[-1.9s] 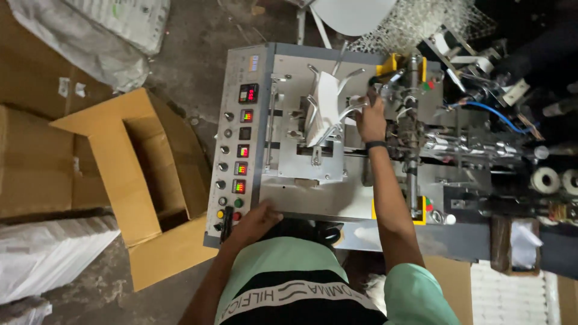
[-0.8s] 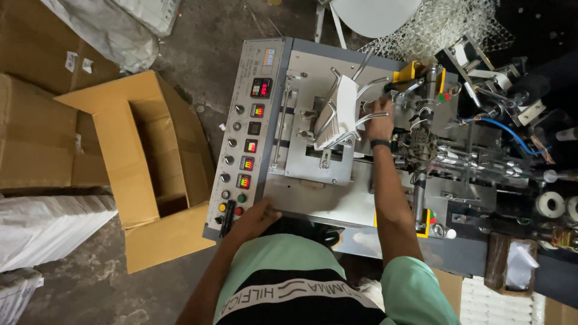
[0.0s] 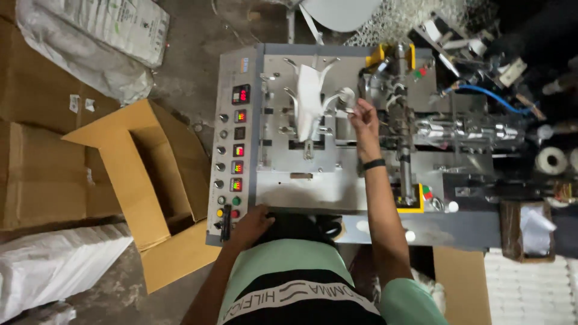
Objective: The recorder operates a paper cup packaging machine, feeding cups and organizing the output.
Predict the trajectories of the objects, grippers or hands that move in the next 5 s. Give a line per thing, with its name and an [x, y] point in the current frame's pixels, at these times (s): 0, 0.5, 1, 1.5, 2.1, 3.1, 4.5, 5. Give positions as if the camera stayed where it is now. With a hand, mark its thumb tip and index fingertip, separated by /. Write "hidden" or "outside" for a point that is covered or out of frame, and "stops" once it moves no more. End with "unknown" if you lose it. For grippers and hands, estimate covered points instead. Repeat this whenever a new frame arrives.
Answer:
left hand: [274, 219]/[268, 213] [282, 240]/[279, 235] [279, 244]/[275, 241] [281, 252]/[276, 248] [285, 251]/[276, 249] [281, 251]/[273, 248] [325, 277]/[325, 281] unknown
right hand: [352, 116]/[359, 100] [392, 213]/[399, 195] [356, 321]/[363, 314] outside outside outside outside [574, 202]/outside

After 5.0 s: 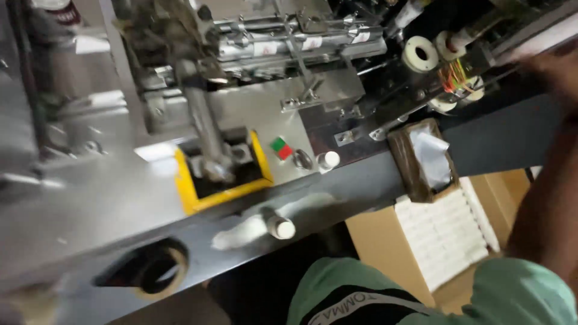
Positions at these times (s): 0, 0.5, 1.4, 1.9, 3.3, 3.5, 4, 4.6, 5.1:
long stack of white paper cups: [540, 38] outside [392, 279] [363, 319] [360, 314] outside [365, 324] [362, 310] [362, 308]
tiny stack of white paper cups: hidden hidden hidden hidden hidden [350, 258] [339, 198] stops
right hand: [486, 79]/[504, 38] outside [420, 244]/[386, 237] [354, 291]/[328, 273] [361, 303]/[334, 272] [361, 272]/[354, 239] [355, 256]/[348, 233] [369, 291]/[347, 258] [367, 278]/[352, 251]

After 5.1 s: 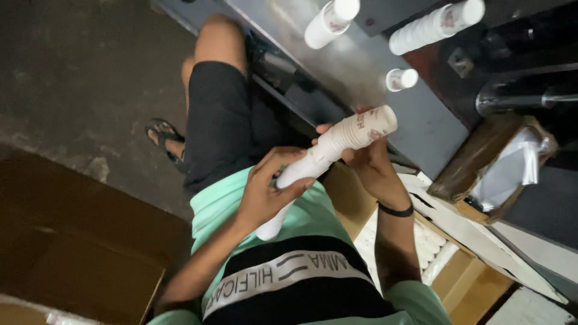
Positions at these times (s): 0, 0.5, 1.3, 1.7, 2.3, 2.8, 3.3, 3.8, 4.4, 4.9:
long stack of white paper cups: [316, 162] [293, 181] [333, 135] [416, 47] [409, 14] [341, 33] stops
stack of white paper cups: [436, 26] [436, 26] [436, 26] [436, 26] [436, 26] [436, 26] [436, 26] [439, 23] [402, 70] [373, 79]
stack of white paper cups: hidden hidden hidden hidden hidden [382, 59] [363, 57] [365, 53] [359, 54] [359, 54]
left hand: [312, 184]/[305, 157] [301, 179]/[293, 151] [269, 155]/[294, 146] [361, 85]/[349, 49] [352, 59]/[334, 29] [366, 83]/[349, 52] [364, 77]/[349, 49] [363, 82]/[352, 62] [373, 97]/[366, 67] [371, 97]/[359, 72]
right hand: [360, 139]/[375, 105] [413, 79]/[457, 70] [339, 147]/[352, 86] [386, 58]/[463, 15] [362, 52]/[440, 8] [374, 68]/[428, 31] [390, 65]/[466, 23] [447, 21]/outside [383, 82]/[428, 49] [456, 65]/[538, 50]

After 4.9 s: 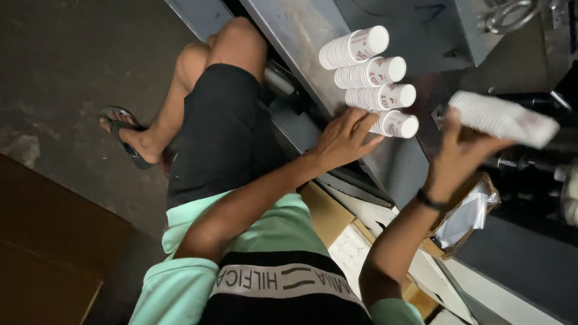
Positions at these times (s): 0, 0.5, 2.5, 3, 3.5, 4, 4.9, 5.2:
stack of white paper cups: [501, 119] [438, 87] stops
short stack of white paper cups: hidden hidden hidden [420, 165] [429, 176] [437, 184] [446, 188] [422, 178]
left hand: [379, 136]/[376, 113] [375, 141]/[374, 119] [367, 118]/[365, 89] [418, 193]/[435, 182] [411, 199]/[424, 195] [417, 209]/[427, 208] [404, 207]/[395, 200] [406, 200]/[400, 199]
right hand: [453, 124]/[516, 127] [416, 112]/[455, 99] unknown

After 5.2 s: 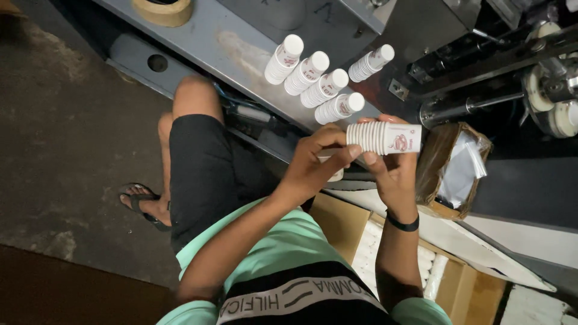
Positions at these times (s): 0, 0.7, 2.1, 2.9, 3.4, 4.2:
stack of white paper cups: [371, 63] [371, 63] [381, 111] [388, 115] [376, 97] [378, 93]
short stack of white paper cups: [384, 138] [356, 164] [347, 123] [354, 123] stops
single white paper cup: [331, 167] [323, 104] hidden hidden [313, 152] [279, 112]
left hand: [355, 152]/[352, 154] [312, 119]/[320, 120] [335, 134]/[328, 121] [351, 137]/[342, 116] [319, 124]/[317, 129] [265, 97]/[272, 102]
right hand: [365, 153]/[383, 119] [341, 168]/[372, 143] [363, 121]/[387, 101] [366, 124]/[403, 102] [362, 113]/[384, 96] [378, 114]/[405, 102]

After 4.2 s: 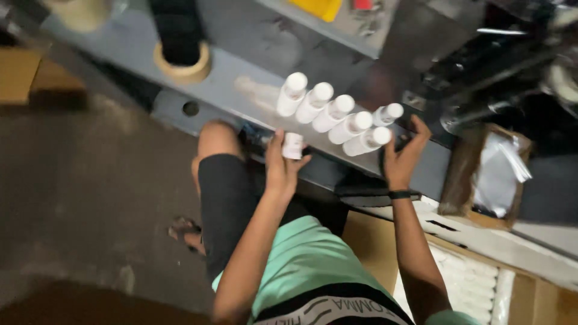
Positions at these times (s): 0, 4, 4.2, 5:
left hand: [278, 134]/[286, 137] [270, 128]/[276, 131] [269, 129]/[274, 132] [358, 157]/[354, 159]

